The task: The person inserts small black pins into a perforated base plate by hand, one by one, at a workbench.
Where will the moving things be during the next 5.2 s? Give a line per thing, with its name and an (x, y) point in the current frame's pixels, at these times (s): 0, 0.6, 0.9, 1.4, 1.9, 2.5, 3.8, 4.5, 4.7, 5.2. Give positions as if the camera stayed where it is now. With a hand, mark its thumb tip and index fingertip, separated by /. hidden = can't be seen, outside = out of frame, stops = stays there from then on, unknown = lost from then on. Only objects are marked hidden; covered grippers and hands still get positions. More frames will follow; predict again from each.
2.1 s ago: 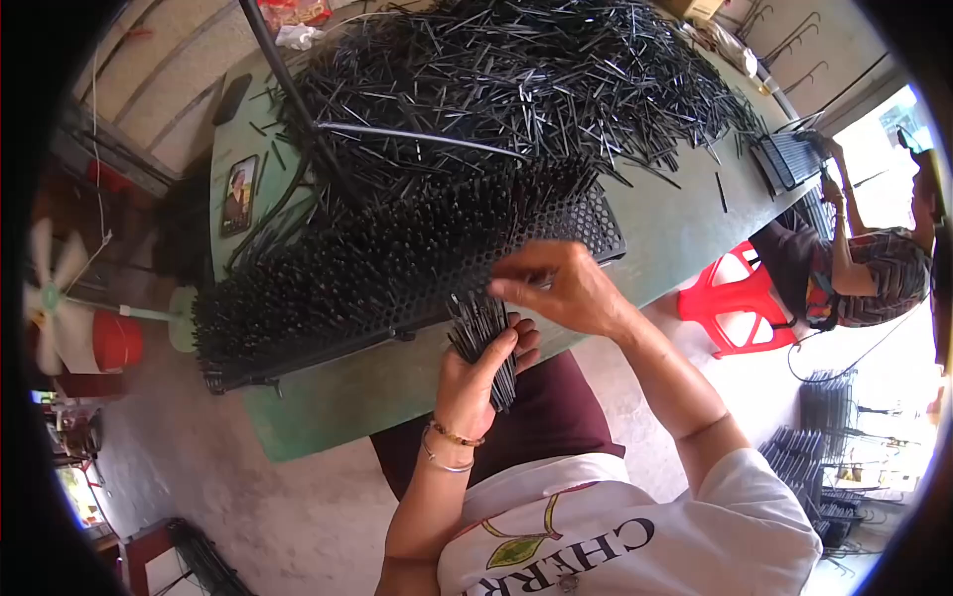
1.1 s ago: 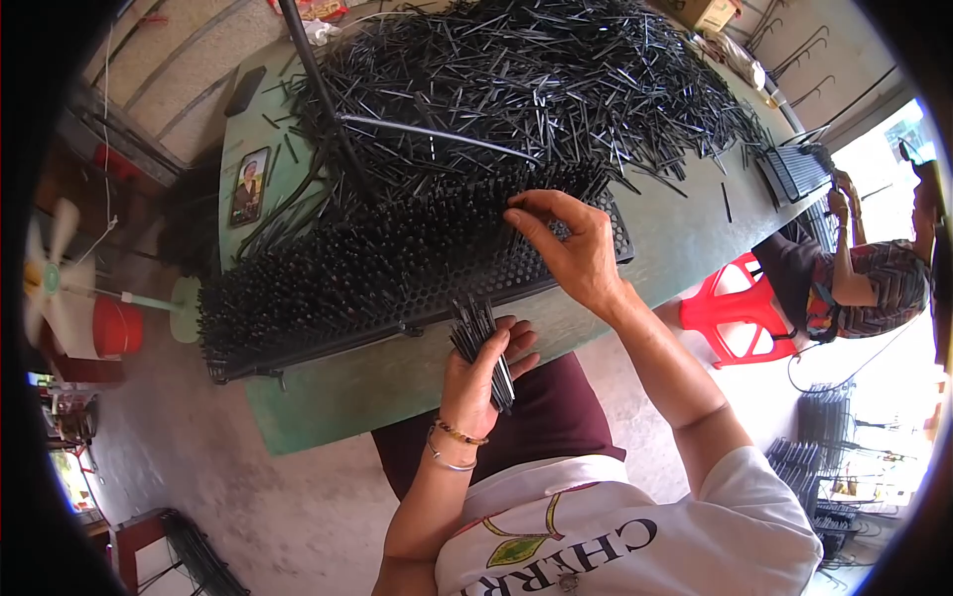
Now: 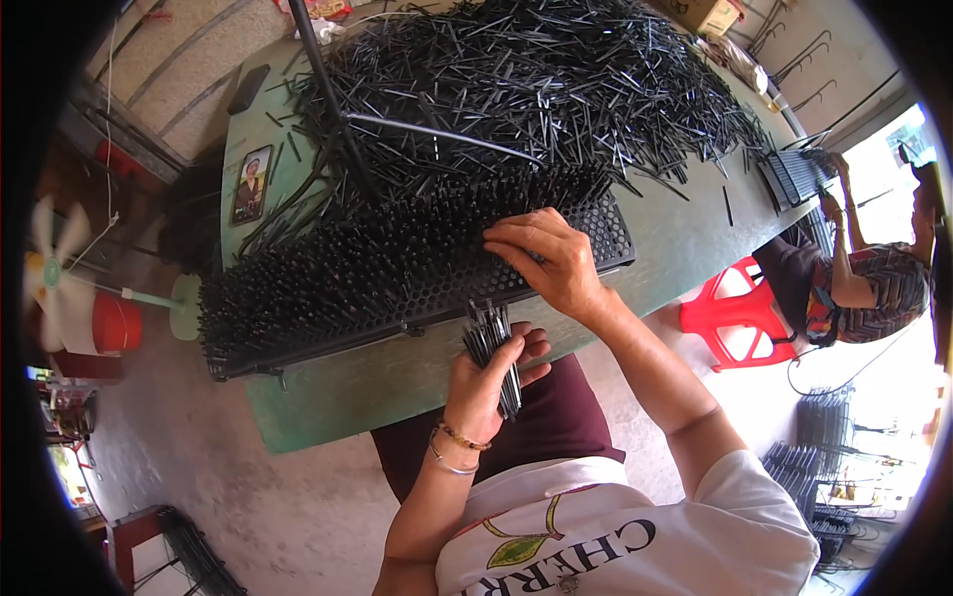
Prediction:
bundle of black pins: (494, 352) (487, 354) (480, 352) (455, 366) (455, 374) (446, 376) (439, 380) stops
few black pins: hidden hidden (494, 324) (491, 322) (418, 258) hidden hidden hidden hidden hidden
left hand: (516, 338)/(526, 327) (505, 340)/(514, 327) (504, 344)/(510, 327) (472, 345)/(479, 339) (472, 362)/(483, 350) (467, 365)/(476, 354) (451, 371)/(460, 348) (453, 365)/(461, 352) (453, 366)/(462, 353) (455, 365)/(464, 345)
right hand: (499, 251)/(495, 234) (503, 285)/(505, 272) (501, 315)/(496, 311) (500, 282)/(492, 278) (428, 251)/(423, 236) (428, 270)/(417, 252) (413, 265)/(414, 246) (407, 279)/(402, 259) (402, 293)/(394, 276) (442, 334)/(446, 328)

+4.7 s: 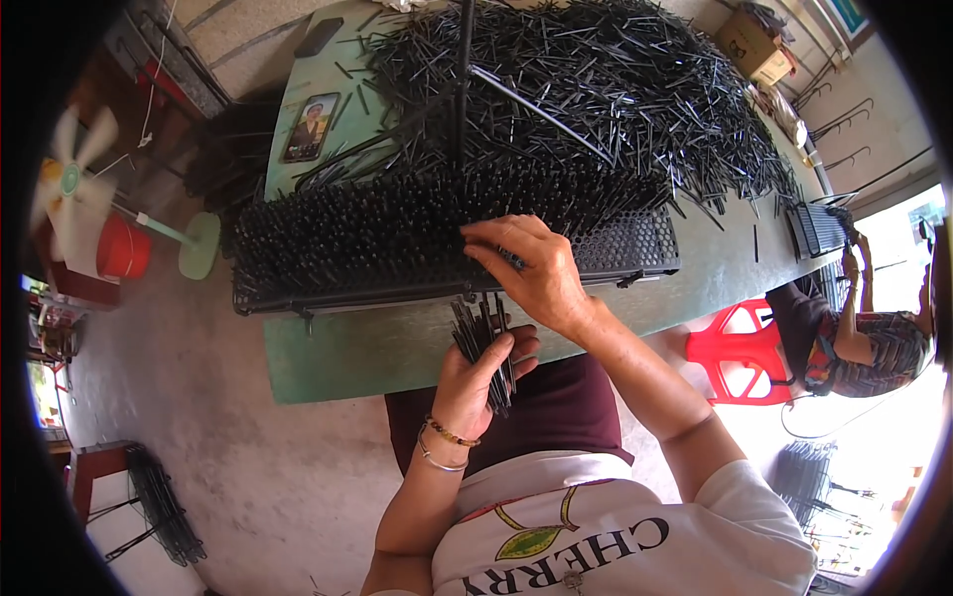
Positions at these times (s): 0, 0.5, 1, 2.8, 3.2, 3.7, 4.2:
bundle of black pins: (484, 346) (487, 343) (488, 344) (494, 347) (490, 347) (506, 343) (523, 329)
left hand: (507, 335)/(514, 325) (512, 333)/(520, 316) (511, 335)/(526, 324) (509, 338)/(524, 327) (508, 337)/(517, 328) (535, 341)/(537, 328) (543, 320)/(554, 314)
right hand: (476, 252)/(474, 233) (505, 300)/(506, 297) (515, 290)/(514, 285) (523, 238)/(521, 218) (498, 255)/(496, 233) (538, 279)/(531, 281) (556, 216)/(556, 191)

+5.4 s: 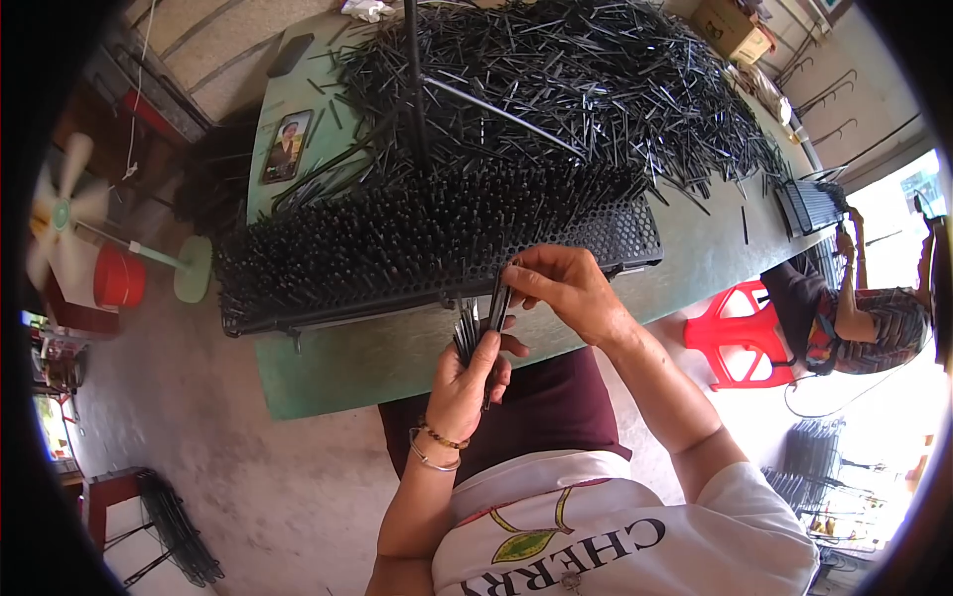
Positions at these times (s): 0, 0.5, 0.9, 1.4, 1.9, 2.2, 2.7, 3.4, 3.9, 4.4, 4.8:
bundle of black pins: (471, 343) (441, 346) (458, 342) (458, 346) (467, 348) (466, 347) hidden hidden (470, 349) (481, 348) (504, 336)
few black pins: (499, 301) (498, 264) (497, 302) (505, 235) (492, 247) (493, 243) hidden hidden hidden hidden hidden
left hand: (492, 334)/(510, 326) (459, 336)/(478, 328) (478, 332)/(485, 336) (477, 341)/(486, 338) (487, 341)/(497, 340) (487, 341)/(498, 341) unknown
right hand: (511, 273)/(506, 276) (522, 223)/(515, 220) (508, 266)/(510, 256) (515, 230)/(518, 212) (512, 243)/(510, 224) (507, 246)/(503, 227) (504, 245)/(500, 227) (503, 249)/(496, 231) (490, 261)/(484, 238) (504, 250)/(500, 230) (545, 260)/(536, 263)

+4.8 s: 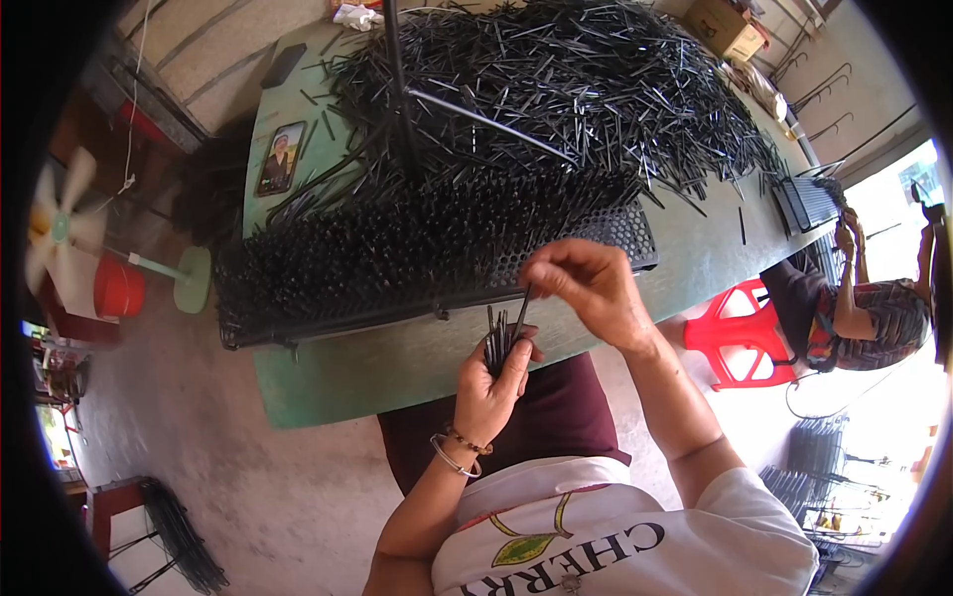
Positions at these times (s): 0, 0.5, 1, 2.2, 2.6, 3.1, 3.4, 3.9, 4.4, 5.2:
bundle of black pins: (499, 346) (439, 353) (421, 352) (518, 337) (511, 341) (510, 345) (511, 345) (512, 350) (512, 349) (510, 338)
few black pins: (523, 310) (514, 229) hidden hidden hidden hidden hidden hidden hidden hidden
few black pins: hidden hidden hidden hidden hidden hidden (537, 339) (514, 233) hidden hidden
left hand: (525, 344)/(534, 334) (452, 341)/(438, 317) (443, 346)/(450, 342) (530, 316)/(543, 314) (529, 337)/(537, 326) (524, 334)/(538, 322) (528, 336)/(544, 323) (529, 351)/(538, 326) (532, 347)/(539, 328) (528, 322)/(541, 309)
right hand: (537, 270)/(529, 272) (524, 227)/(526, 214) (496, 255)/(493, 237) (551, 225)/(545, 208) (516, 246)/(511, 225) (516, 302)/(524, 290) (528, 296)/(529, 301) (520, 232)/(524, 216) (509, 255)/(507, 235) (560, 255)/(547, 254)

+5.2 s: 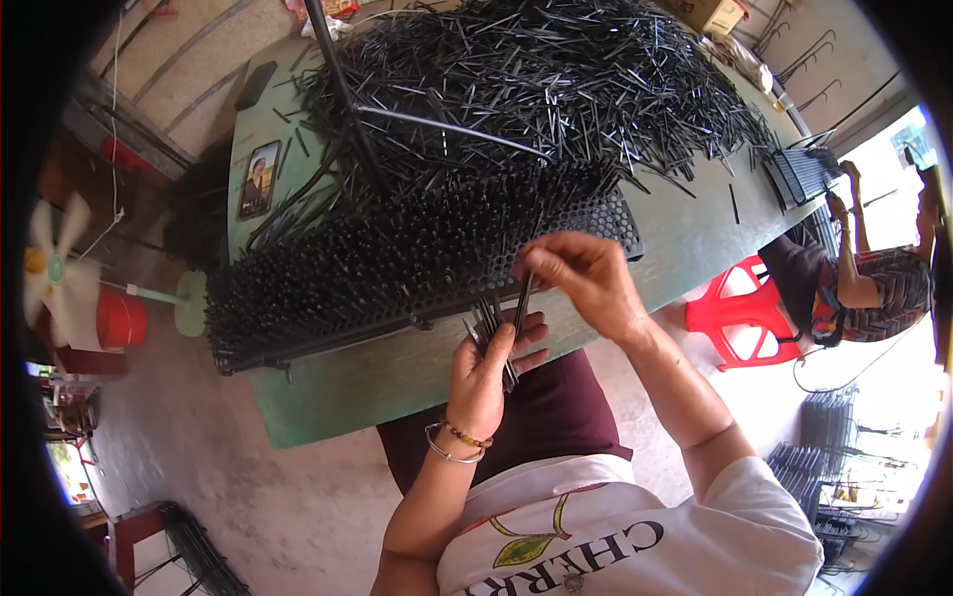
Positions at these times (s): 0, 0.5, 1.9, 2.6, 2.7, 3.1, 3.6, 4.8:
few black pins: (523, 302) (512, 225) hidden hidden hidden hidden hidden hidden
few black pins: hidden hidden hidden (519, 274) (518, 253) (509, 245) hidden hidden
left hand: (509, 327)/(523, 312) (514, 345)/(529, 333) (510, 343)/(524, 327) (493, 334)/(510, 319) (503, 341)/(523, 327) (507, 346)/(527, 330) (507, 355)/(528, 335) (496, 343)/(522, 332)
right hand: (535, 257)/(522, 256) (527, 219)/(522, 202) (507, 315)/(513, 313) (534, 254)/(538, 244) (531, 241)/(532, 232) (523, 237)/(524, 226) (518, 260)/(516, 245) (505, 311)/(498, 308)

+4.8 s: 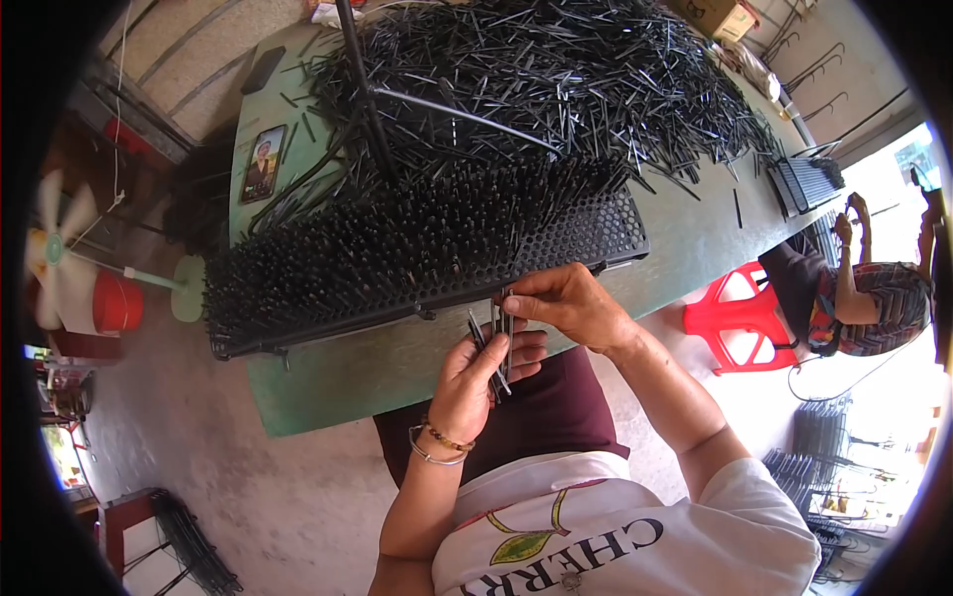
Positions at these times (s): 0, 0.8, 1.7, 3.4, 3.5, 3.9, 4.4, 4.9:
bundle of black pins: (488, 352) (485, 351) (497, 353) (514, 359) (513, 359) (514, 357) (534, 370) hidden
few black pins: (506, 334) (504, 246) hidden hidden hidden hidden hidden hidden
left hand: (500, 335)/(526, 326) (492, 336)/(511, 324) (505, 343)/(524, 328) (518, 355)/(539, 327) (518, 355)/(538, 327) (519, 352)/(541, 327) (524, 345)/(559, 333) (539, 346)/(545, 322)
right hand: (510, 303)/(502, 300) (519, 237)/(512, 222) (490, 266)/(476, 244) (510, 259)/(504, 238) (511, 258)/(505, 238) (516, 257)/(510, 238) (527, 328)/(523, 320) (559, 213)/(556, 202)

